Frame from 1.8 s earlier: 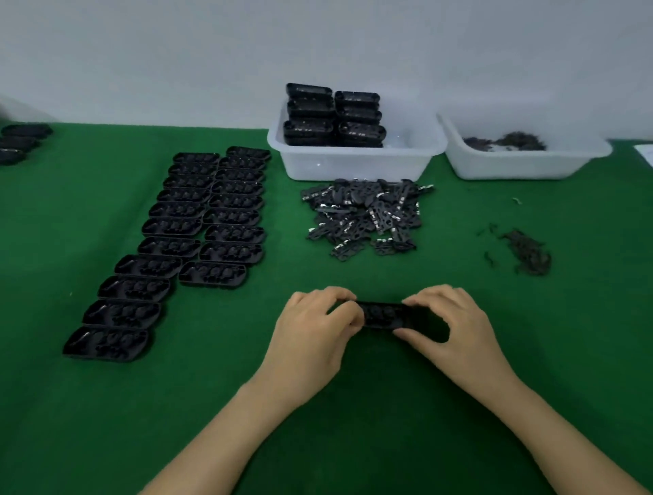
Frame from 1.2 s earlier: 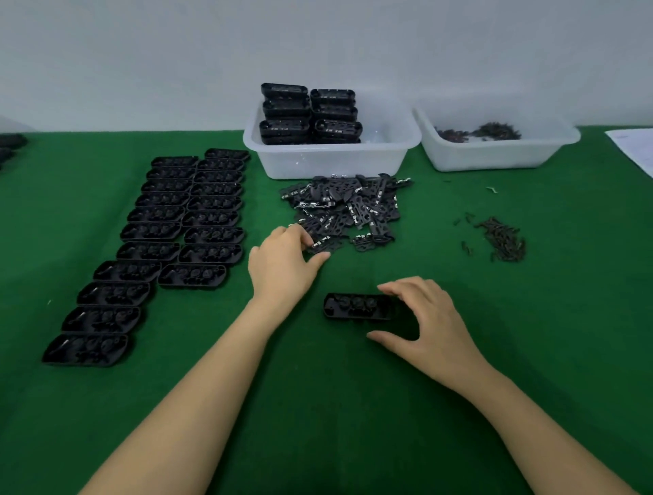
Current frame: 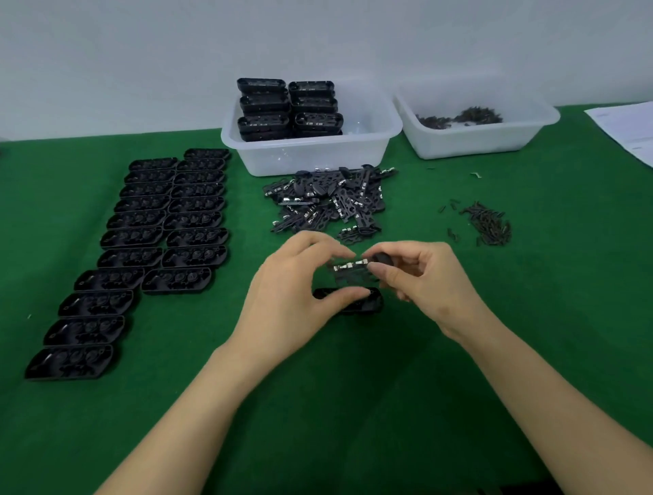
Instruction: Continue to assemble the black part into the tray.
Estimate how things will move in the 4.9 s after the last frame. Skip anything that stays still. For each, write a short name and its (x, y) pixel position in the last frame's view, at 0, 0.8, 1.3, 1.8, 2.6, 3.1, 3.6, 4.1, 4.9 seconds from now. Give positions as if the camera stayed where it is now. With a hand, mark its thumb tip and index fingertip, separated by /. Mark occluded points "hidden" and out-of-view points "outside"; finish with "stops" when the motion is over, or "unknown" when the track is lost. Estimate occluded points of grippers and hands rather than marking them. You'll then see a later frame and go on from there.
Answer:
black part with metal contacts: (359, 269) (345, 290) (354, 290) (357, 293) (355, 293) (355, 291) (349, 297) (348, 299) (356, 292)
left hand: (368, 285)/(354, 256) (346, 303)/(356, 278) (357, 301)/(371, 277) (354, 293)/(376, 272) (357, 296)/(379, 278) (357, 297)/(371, 281) (350, 304)/(361, 287) (346, 308)/(359, 291) (359, 297)/(377, 283)
right hand: (366, 266)/(360, 255) (352, 322)/(366, 276) (355, 318)/(366, 287) (354, 320)/(367, 289) stops

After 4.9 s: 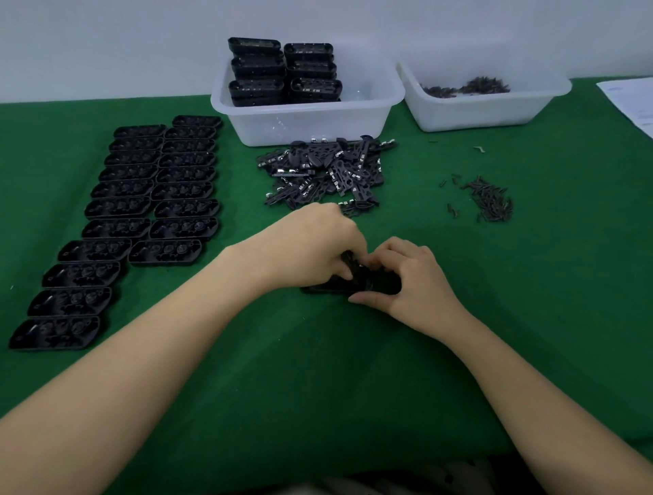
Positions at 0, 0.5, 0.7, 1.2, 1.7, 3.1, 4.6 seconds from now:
black plastic tray: (338, 286) (343, 285) (339, 286) (334, 278) (335, 279) (325, 277) (334, 274)
black part with metal contacts: (351, 266) (357, 272) (346, 266) (336, 278) (338, 278) (329, 276) (338, 274)
left hand: (355, 271)/(373, 258) (354, 265)/(363, 257) (345, 268)/(353, 256) (330, 286)/(326, 252) (321, 297)/(322, 281) (318, 295)/(327, 278) (316, 291)/(326, 275)
right hand: (344, 297)/(358, 266) (344, 292)/(359, 264) (342, 289)/(355, 260) (343, 292)/(356, 263) (344, 293)/(353, 263) (334, 267)/(338, 266) (355, 275)/(349, 258)

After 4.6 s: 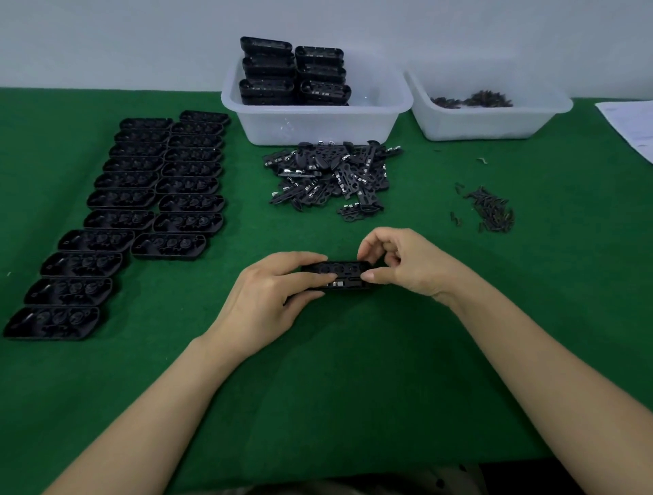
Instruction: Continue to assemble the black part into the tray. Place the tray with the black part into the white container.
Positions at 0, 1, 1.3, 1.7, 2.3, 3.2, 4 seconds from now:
black plastic tray: (338, 276) hidden hidden hidden (322, 61) stops
black part with metal contacts: (342, 276) hidden hidden hidden (327, 69) hidden hidden
black plastic tray: (168, 246) (168, 246) (168, 246) (168, 246) (168, 246) (328, 265) (339, 268)

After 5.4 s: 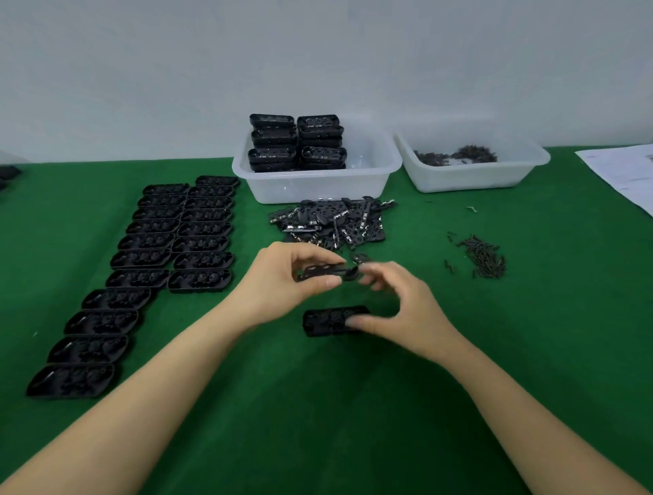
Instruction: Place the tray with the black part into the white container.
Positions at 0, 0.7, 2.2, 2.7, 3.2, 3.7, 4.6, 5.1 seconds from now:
black plastic tray: (336, 320) (342, 326) (335, 322) (333, 323) (333, 322) (330, 322) (321, 324) (328, 323)
black part with metal contacts: (328, 272) (350, 312) (338, 322) (335, 322) (335, 322) (329, 322) stops
left hand: (341, 283)/(348, 262) (352, 323)/(362, 299) (319, 344)/(328, 323) (317, 341)/(325, 321) (312, 341)/(322, 322) (308, 336)/(312, 316) (306, 334)/(312, 331) (314, 336)/(310, 335)
right hand: (344, 320)/(352, 273) (338, 341)/(357, 298) (336, 338)/(351, 311) (337, 338)/(349, 311) (337, 339)/(349, 310) (338, 319)/(348, 300) (326, 300)/(329, 301) (342, 310)/(346, 310)

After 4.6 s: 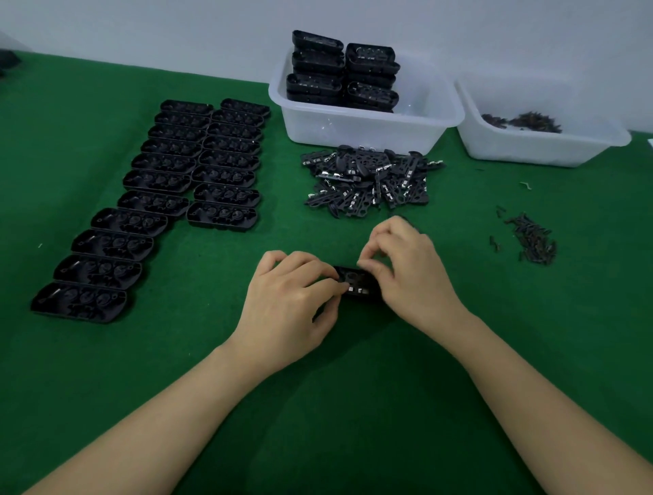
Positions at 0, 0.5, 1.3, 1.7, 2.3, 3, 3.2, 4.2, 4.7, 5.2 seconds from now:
black plastic tray: (350, 283) (358, 284) (358, 284) (357, 282) (367, 283) (365, 284) stops
black part with metal contacts: (355, 284) (360, 283) (360, 283) (359, 282) (369, 283) (367, 284) stops
right hand: (360, 258)/(364, 260) (375, 272)/(381, 273) (376, 271)/(381, 272) (366, 277)/(378, 272) (439, 221)/(448, 231) (450, 223)/(453, 226) (391, 270)/(393, 263) (372, 286)/(372, 281) (383, 292)/(378, 280) (389, 289)/(391, 286)

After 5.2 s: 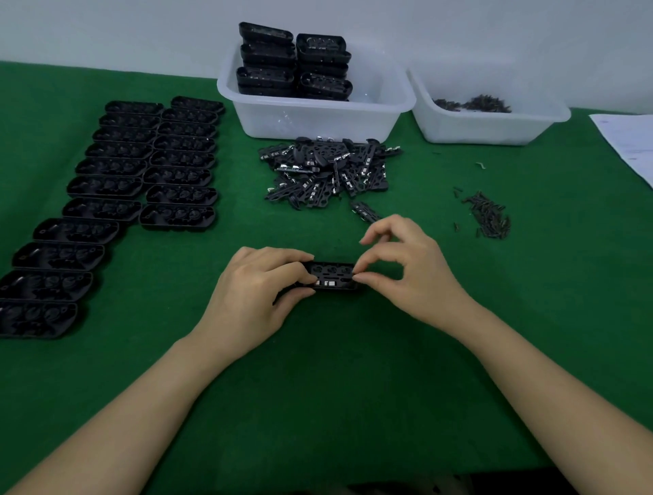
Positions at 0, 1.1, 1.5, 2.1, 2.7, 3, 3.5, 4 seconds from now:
right hand: (352, 276)/(354, 272) (364, 276)/(360, 270) (366, 286)/(364, 271) (362, 274)/(368, 279) (340, 273)/(341, 271) (340, 279)/(347, 267) (356, 275)/(362, 257) (335, 273)/(351, 262)

